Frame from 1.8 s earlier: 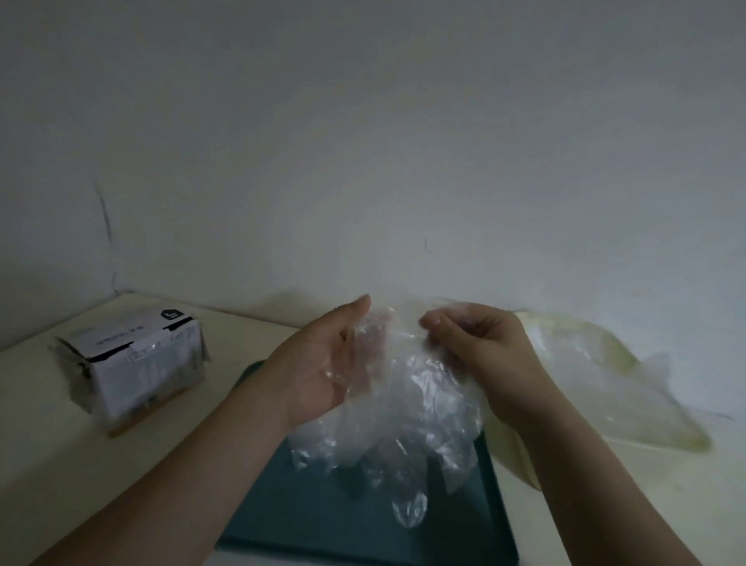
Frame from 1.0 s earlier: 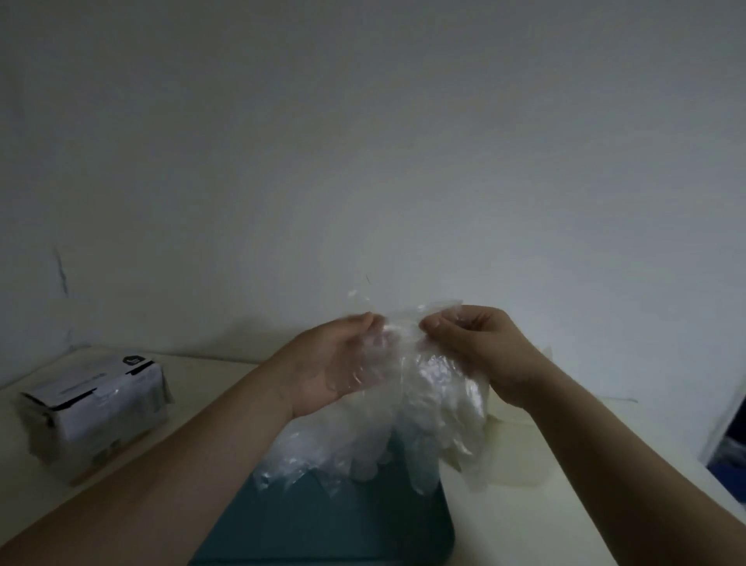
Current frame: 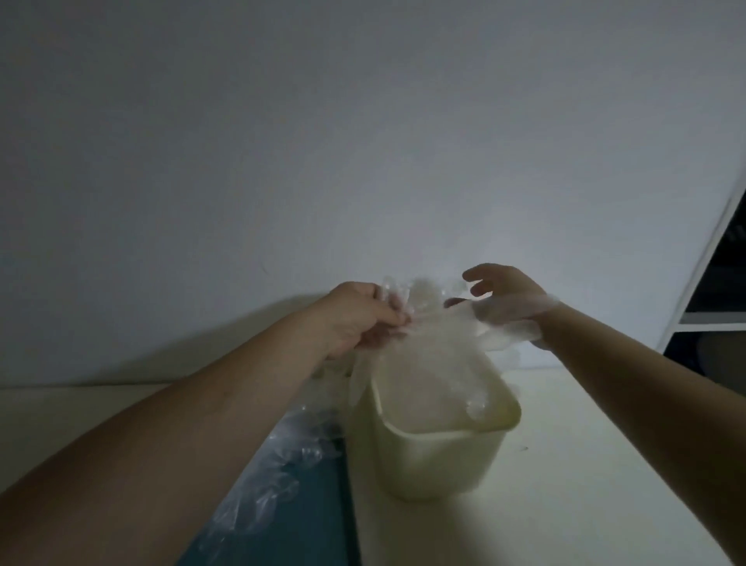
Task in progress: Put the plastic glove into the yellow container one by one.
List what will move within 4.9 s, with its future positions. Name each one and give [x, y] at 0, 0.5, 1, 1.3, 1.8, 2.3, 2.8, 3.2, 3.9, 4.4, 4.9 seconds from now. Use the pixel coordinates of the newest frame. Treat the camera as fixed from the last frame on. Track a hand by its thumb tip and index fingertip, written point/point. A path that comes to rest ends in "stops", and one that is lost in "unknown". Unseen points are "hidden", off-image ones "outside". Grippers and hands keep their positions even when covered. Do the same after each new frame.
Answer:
clear plastic glove: [437, 344] [428, 368] [410, 363] [402, 382] [417, 380] stops
clear plastic glove: hidden hidden hidden hidden hidden [225, 452] [185, 428] [166, 415] [181, 401] [168, 512] [231, 493]
left hand: [406, 324]/[400, 312] [407, 317]/[400, 303] [383, 348]/[370, 338] [387, 351]/[378, 342] [346, 364]/[344, 361] [216, 467]/[216, 458] [165, 381]/[169, 391] [99, 347]/[173, 373] [125, 358]/[131, 388] [162, 412]/[176, 409] [149, 505]/[152, 460]
right hand: [449, 312]/[458, 284] [425, 330]/[421, 329] [379, 389]/[377, 350] [384, 408]/[389, 395] [353, 331]/[350, 330] [252, 433]/[229, 424] [191, 479]/[202, 364] [221, 376]/[223, 401] [268, 349]/[267, 404] [169, 423]/[189, 399] [216, 416]/[226, 441]

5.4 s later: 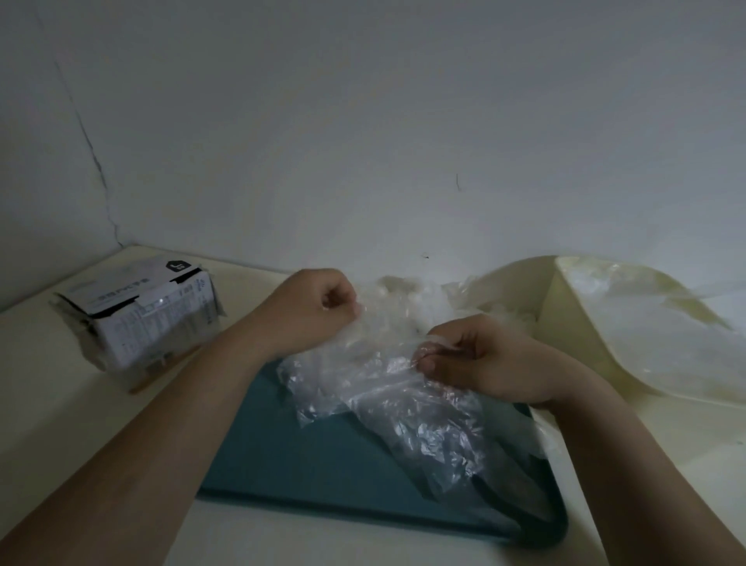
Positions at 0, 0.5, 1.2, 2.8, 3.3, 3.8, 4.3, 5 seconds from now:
clear plastic glove: [449, 426] [426, 361] [445, 366] [653, 315] [670, 355] hidden hidden hidden
clear plastic glove: [373, 338] [380, 374] [385, 353] [574, 294] [679, 287] [647, 342] [596, 324] [643, 335]
left hand: [361, 306]/[353, 312] [404, 322]/[404, 315] [369, 279]/[379, 281] [572, 207]/[601, 213] [655, 241]/[673, 214] [625, 281]/[608, 247] [574, 271]/[570, 237] [408, 398]/[402, 351]
right hand: [421, 361]/[436, 380] [431, 338]/[419, 332] [453, 310]/[450, 321] [637, 257]/[654, 279] [730, 258]/[734, 258] [652, 311]/[623, 294] [587, 367]/[568, 333] [410, 315]/[429, 339]

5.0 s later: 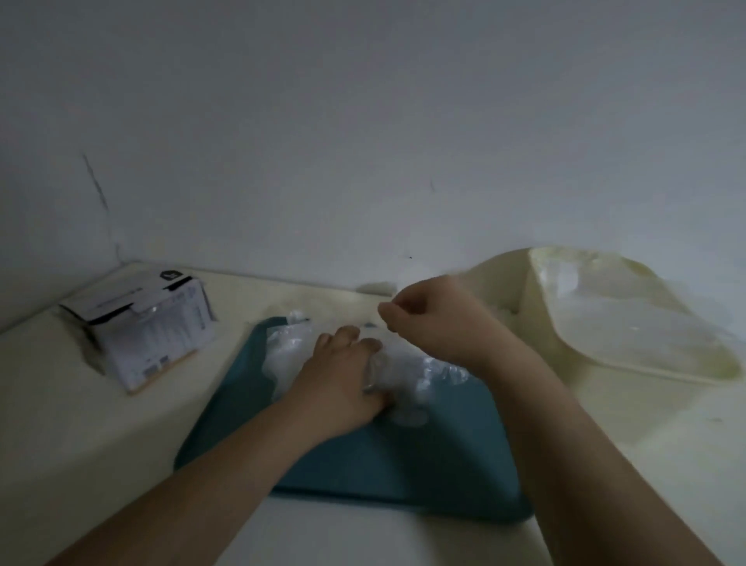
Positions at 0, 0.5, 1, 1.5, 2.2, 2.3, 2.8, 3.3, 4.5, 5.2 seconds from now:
clear plastic glove: hidden [383, 338] [368, 281] [411, 275] [373, 325] [387, 362] [399, 368] [401, 392] [400, 365] [466, 323]
clear plastic glove: hidden hidden hidden hidden hidden hidden hidden [323, 374] [334, 332] [353, 325]
left hand: [390, 389]/[385, 346] [371, 299]/[370, 332] [335, 235]/[363, 250] [384, 294]/[385, 303] [379, 315]/[379, 310] [377, 315]/[384, 309] [351, 255]/[355, 297] [331, 396]/[331, 360] [348, 285]/[370, 295] [340, 260]/[360, 270]
right hand: [384, 308]/[405, 331] [380, 301]/[384, 280] [362, 296]/[373, 253] [417, 259]/[415, 273] [367, 300]/[375, 258] [365, 310]/[364, 289] [378, 341]/[373, 308] [359, 340]/[393, 357] [368, 300]/[380, 315] [451, 270]/[451, 253]

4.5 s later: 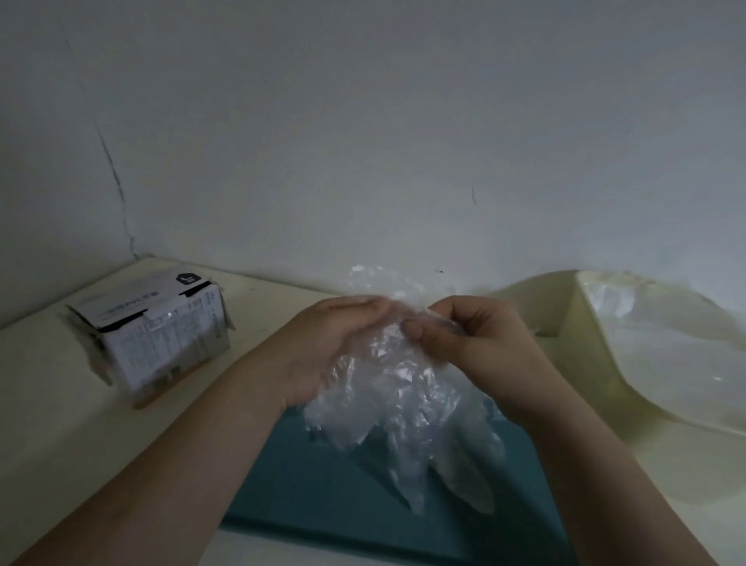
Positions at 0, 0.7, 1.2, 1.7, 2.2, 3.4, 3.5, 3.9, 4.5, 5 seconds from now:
clear plastic glove: [443, 403] [526, 361] [687, 339] [708, 382] hidden hidden hidden hidden hidden hidden
clear plastic glove: [373, 362] [392, 358] [609, 318] [713, 317] [666, 323] [682, 348] stops
clear plastic glove: hidden hidden hidden hidden hidden hidden [419, 367] [428, 356] [396, 334] [424, 360]
left hand: [384, 305]/[406, 316] [380, 278]/[399, 289] [571, 254]/[590, 242] [640, 275]/[672, 255] [634, 247]/[630, 232] [417, 359]/[420, 359] [425, 355]/[422, 355] [432, 321]/[433, 294] [361, 266]/[370, 266] [408, 292]/[404, 300]
right hand: [408, 324]/[420, 342] [506, 297]/[506, 278] [671, 251]/[677, 276] [745, 244]/outside [608, 368]/[596, 310] [431, 344]/[446, 319] [417, 337]/[436, 311] [447, 315]/[436, 319] [486, 316]/[474, 299] [435, 315]/[421, 323]

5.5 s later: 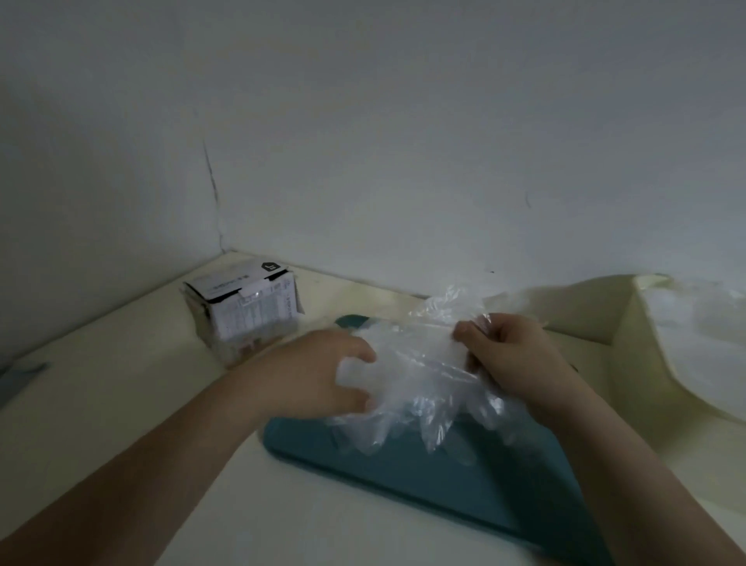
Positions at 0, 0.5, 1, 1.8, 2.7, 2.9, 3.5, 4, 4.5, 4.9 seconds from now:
clear plastic glove: [449, 368] [494, 381] [524, 320] [547, 319] outside outside outside hidden hidden hidden
clear plastic glove: hidden [426, 391] [444, 323] [456, 311] [623, 266] outside outside [703, 345] [744, 356] [744, 356]
left hand: [378, 403]/[377, 362] [424, 382]/[419, 380] [440, 259]/[432, 282] [406, 227]/[464, 273] [586, 184]/[630, 196] [719, 141]/outside [721, 300]/[702, 292] [667, 276]/[657, 276] [519, 377]/[515, 333] [479, 345]/[473, 347]
right hand: [460, 325]/[471, 358] [476, 325]/[470, 341] [493, 323]/[483, 331] [518, 284]/[511, 297] outside outside outside [645, 372]/[641, 345] [697, 314]/[699, 321] [495, 364]/[505, 326]

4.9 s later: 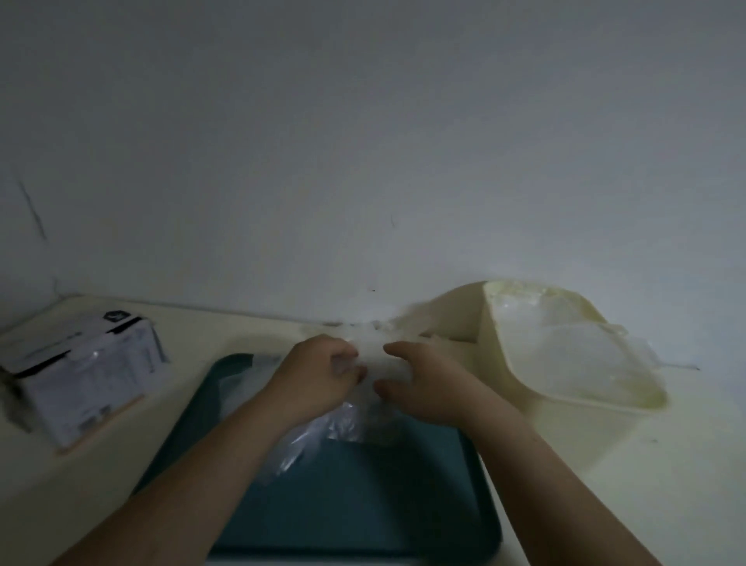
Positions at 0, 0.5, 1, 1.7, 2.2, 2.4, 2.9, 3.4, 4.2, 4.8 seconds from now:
clear plastic glove: hidden hidden [332, 375] [341, 387] [347, 333] [333, 327] [360, 358] [365, 359] [584, 320] [577, 365]
clear plastic glove: hidden hidden [308, 388] [311, 400] [313, 329] [293, 318] [320, 360] [311, 349] [443, 292] [566, 300]
left hand: [362, 367]/[357, 369] [298, 447]/[294, 394] [315, 360]/[307, 369] [318, 361]/[315, 368] [312, 304]/[321, 308] [285, 288]/[292, 290] [337, 330]/[329, 334] [309, 301]/[308, 324] [434, 239]/[449, 248] [535, 257]/[537, 247]
right hand: [375, 384]/[384, 344] [368, 348]/[376, 341] [337, 398]/[350, 360] [346, 357]/[356, 380] [381, 318]/[375, 341] [420, 297]/[412, 303] [369, 317]/[370, 339] [406, 299]/[394, 309] [592, 238]/[583, 244] [624, 255]/[627, 230]

